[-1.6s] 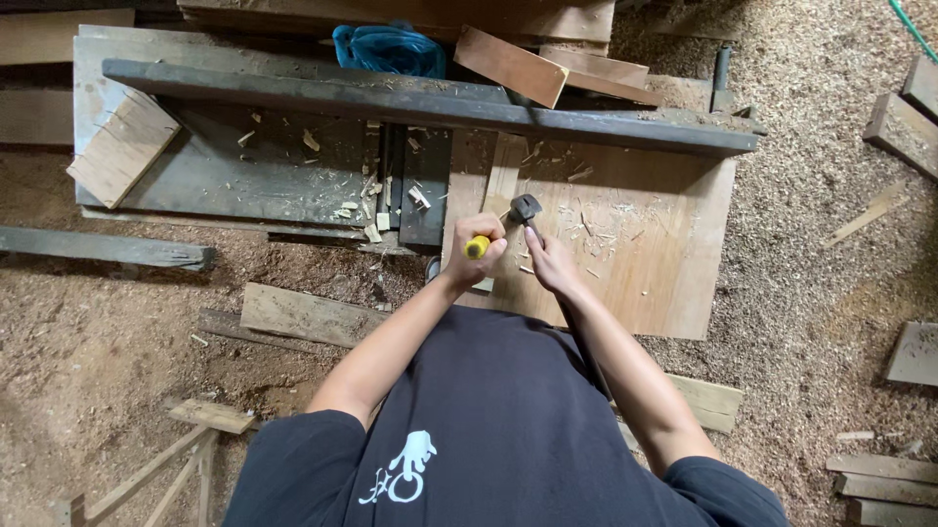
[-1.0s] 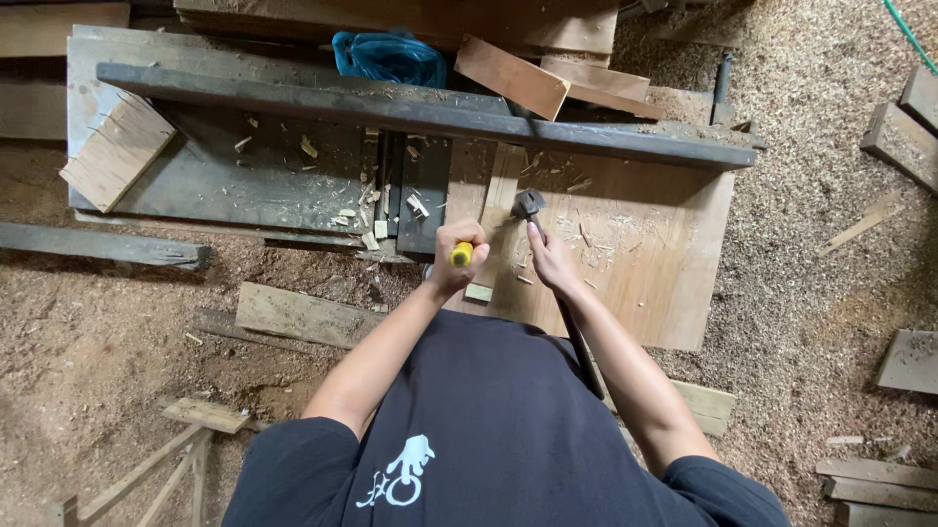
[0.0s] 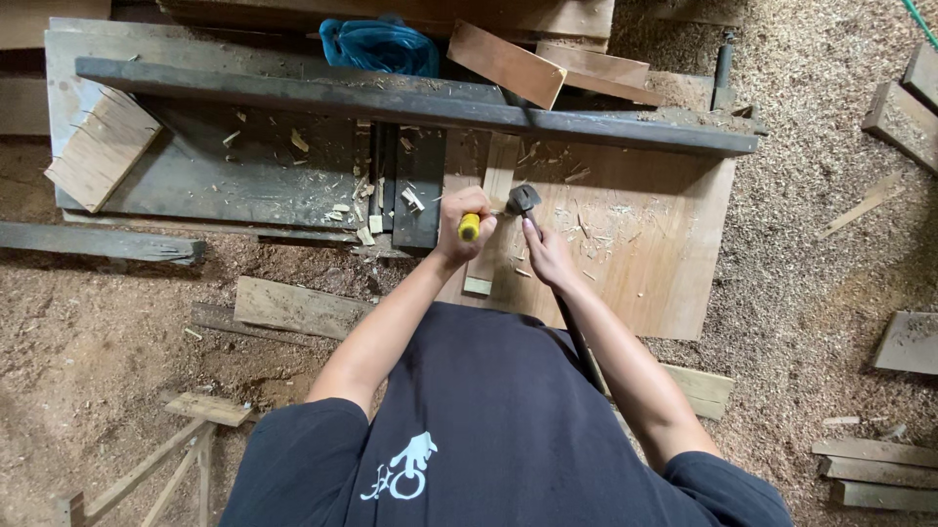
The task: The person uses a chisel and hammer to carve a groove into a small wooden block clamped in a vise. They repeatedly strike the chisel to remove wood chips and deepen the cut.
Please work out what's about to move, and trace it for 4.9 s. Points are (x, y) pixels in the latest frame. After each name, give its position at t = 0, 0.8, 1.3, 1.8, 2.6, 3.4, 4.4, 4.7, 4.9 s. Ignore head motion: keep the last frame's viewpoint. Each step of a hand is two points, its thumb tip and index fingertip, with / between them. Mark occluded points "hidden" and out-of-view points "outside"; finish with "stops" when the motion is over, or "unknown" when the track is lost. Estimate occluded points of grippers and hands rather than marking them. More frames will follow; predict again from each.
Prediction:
yellow-handled chisel: (472, 224) (477, 234) (498, 216) (507, 196) stops
claw hammer: (532, 220) (538, 218) (582, 258) (551, 297) (555, 291) (560, 308) (541, 292) (543, 298) (546, 301)
left hand: (491, 218)/(481, 220) (498, 222)/(489, 230) (534, 218)/(518, 227) (540, 198)/(518, 208) (543, 194)/(520, 204) (540, 191)/(518, 202) (538, 200)/(514, 211) (538, 191)/(517, 202) (536, 185)/(516, 200)
right hand: (526, 222)/(531, 249) (529, 228)/(530, 236) (563, 270)/(564, 265) (544, 301)/(551, 299) (546, 295)/(550, 296) (549, 298)/(548, 292) (537, 303)/(544, 303) stops

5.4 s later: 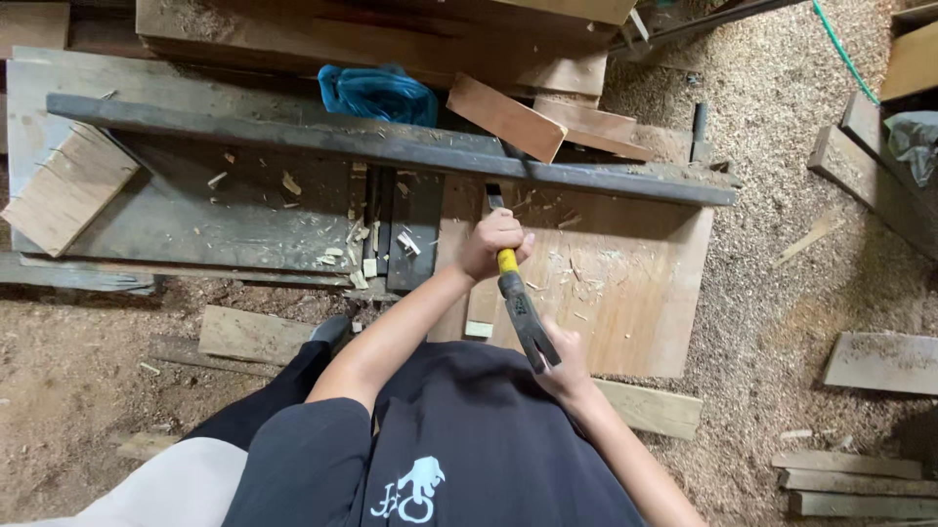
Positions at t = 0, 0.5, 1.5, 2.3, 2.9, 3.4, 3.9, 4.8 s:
yellow-handled chisel: (501, 234) (503, 243) (507, 234) (503, 230) (501, 232) (499, 233) (501, 229) (496, 258)
claw hammer: (528, 322) (529, 335) (548, 349) (531, 331) (529, 357) (520, 324) (506, 316) (546, 322)
left hand: (532, 237)/(510, 248) (534, 250)/(510, 260) (536, 228)/(516, 241) (532, 227)/(512, 240) (528, 230)/(509, 241) (528, 231)/(508, 240) (528, 238)/(510, 245) (521, 283)/(510, 278)
right hand: (525, 333)/(535, 332) (531, 346)/(535, 342) (537, 344)/(538, 341) (536, 345)/(537, 338) (518, 357)/(527, 349) (523, 339)/(536, 335) (513, 334)/(534, 335) (548, 338)/(555, 336)

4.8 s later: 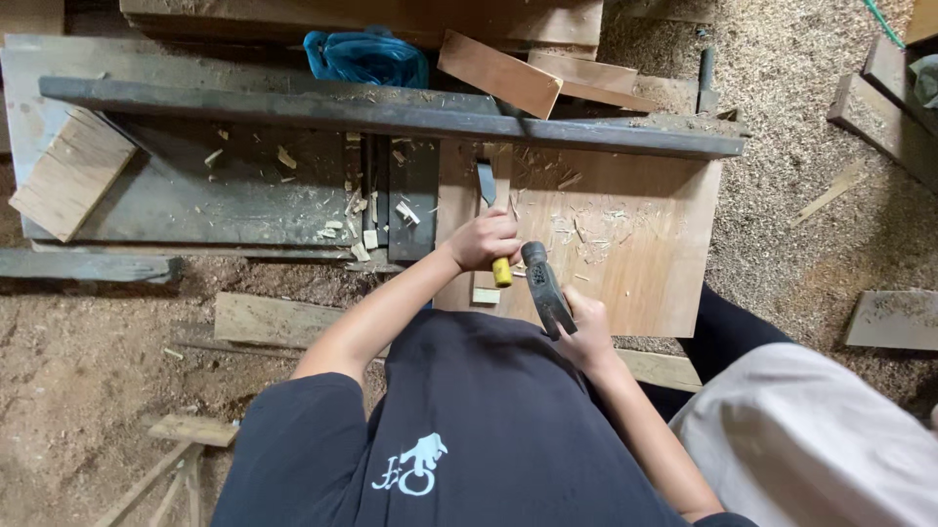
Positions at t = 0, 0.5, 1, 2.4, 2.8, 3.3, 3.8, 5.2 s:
yellow-handled chisel: (494, 230) (512, 220) (513, 215) (509, 200) (512, 202) (510, 218) (512, 206) (513, 194)
claw hammer: (547, 291) (548, 305) (547, 310) (562, 316) (545, 292) (556, 324) (575, 320) (552, 273)
left hand: (520, 253)/(509, 249) (541, 232)/(525, 237) (549, 227)/(522, 231) (539, 200)/(519, 211) (542, 209)/(523, 215) (539, 235)/(521, 238) (541, 214)/(520, 222) (543, 196)/(525, 207)
right hand: (549, 308)/(556, 306) (550, 315)/(557, 321) (543, 313)/(561, 317) (539, 296)/(545, 301) (539, 312)/(543, 308) (542, 325)/(548, 325) (551, 301)/(555, 308) (542, 297)/(548, 303)

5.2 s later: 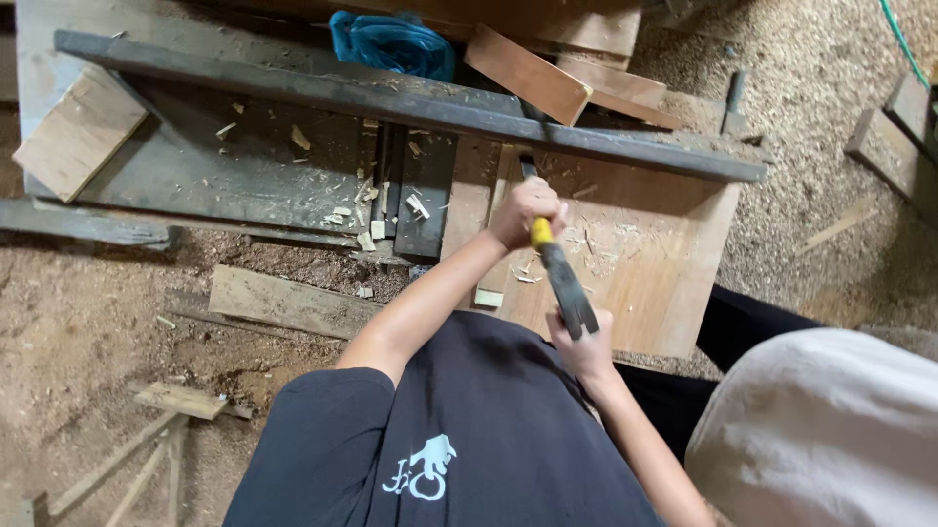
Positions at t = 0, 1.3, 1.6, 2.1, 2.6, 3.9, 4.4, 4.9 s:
yellow-handled chisel: (535, 208) (527, 223) (526, 225) (524, 221) (526, 225) (523, 216) (524, 225) (509, 250)
claw hammer: (567, 291) (568, 320) (565, 328) (555, 303) (564, 327) (560, 327) (549, 323) (544, 346)
left hand: (565, 213)/(546, 223) (556, 228)/(535, 233) (557, 223)/(535, 231) (554, 229)/(531, 235) (556, 231)/(535, 237) (551, 220)/(531, 228) (544, 255)/(534, 252) (535, 264)/(521, 265)
right hand: (556, 315)/(561, 321) (555, 326)/(561, 327) (550, 330)/(554, 318) (548, 324)/(557, 327) (546, 331)/(557, 333) (549, 322)/(550, 328) (542, 339)/(544, 330) (537, 350)/(539, 343)

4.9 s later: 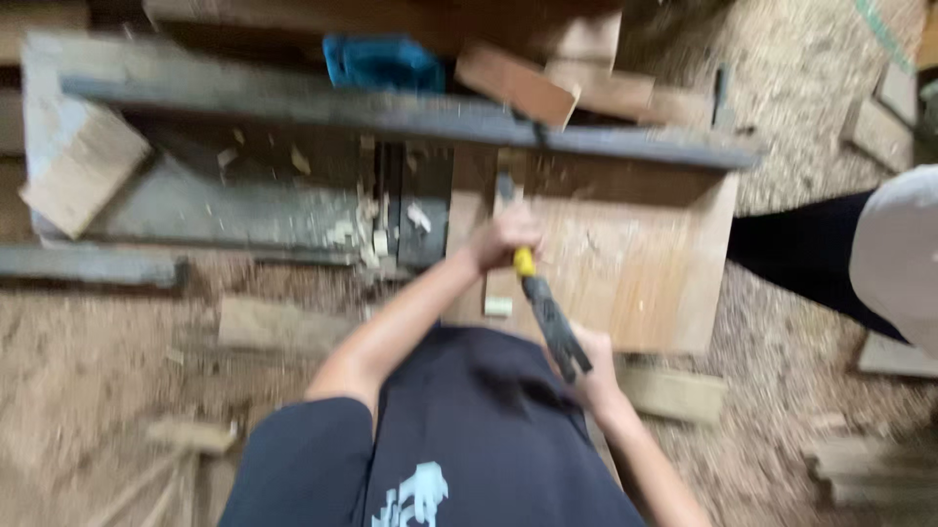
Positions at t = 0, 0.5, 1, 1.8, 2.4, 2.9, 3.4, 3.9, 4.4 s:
yellow-handled chisel: (516, 231) (517, 204) (516, 197) (527, 207) (519, 204) (517, 203) (514, 197) (510, 203) (512, 213)
claw hammer: (555, 329) (555, 306) (555, 305) (574, 322) (558, 308) (566, 318) (554, 276) (536, 292) (555, 307)
left hand: (544, 244)/(528, 246) (548, 214)/(527, 221) (547, 201)/(524, 210) (556, 215)/(538, 222) (545, 219)/(530, 222) (545, 213)/(527, 219) (543, 203)/(524, 211) (540, 208)/(521, 217) (537, 241)/(528, 236)
right hand: (548, 333)/(551, 326) (547, 326)/(552, 322) (536, 303)/(542, 296) (549, 305)/(554, 309) (545, 313)/(550, 312) (546, 319)/(555, 314) (543, 302)/(550, 298) (532, 312)/(537, 312) (546, 322)/(554, 321)

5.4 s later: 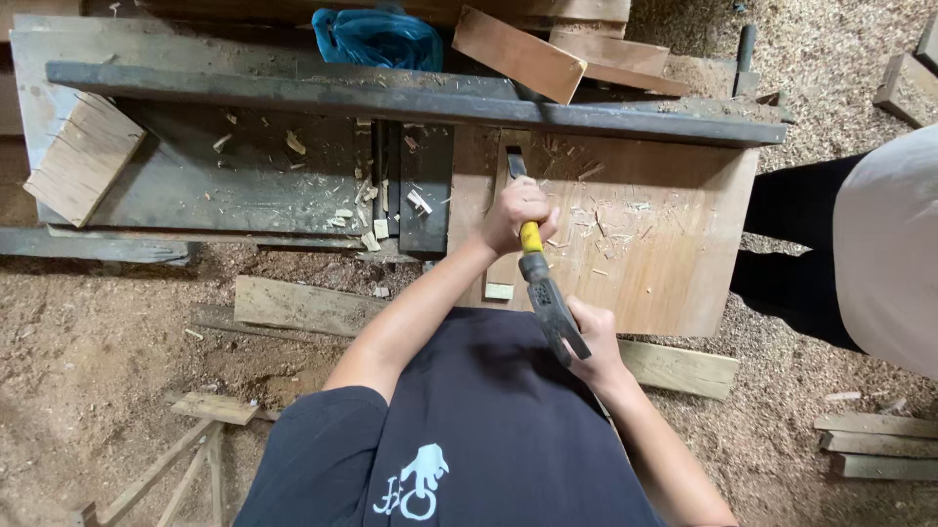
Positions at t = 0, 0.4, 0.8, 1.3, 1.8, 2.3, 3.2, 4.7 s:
claw hammer: (553, 307) (556, 299) (561, 329) (562, 316) (552, 288) (561, 300) (563, 287) (566, 307)
left hand: (556, 214)/(535, 225) (550, 219)/(532, 227) (544, 206)/(527, 215) (549, 217)/(530, 224) (553, 202)/(535, 212) (545, 251)/(544, 248) (566, 208)/(548, 217) (552, 209)/(534, 217)
right hand: (550, 317)/(562, 321) (559, 318)/(560, 313) (557, 323)/(556, 320) (560, 323)/(560, 319) (557, 311)/(563, 308) (560, 312)/(563, 311) (565, 305)/(568, 304) (564, 320)/(564, 314)

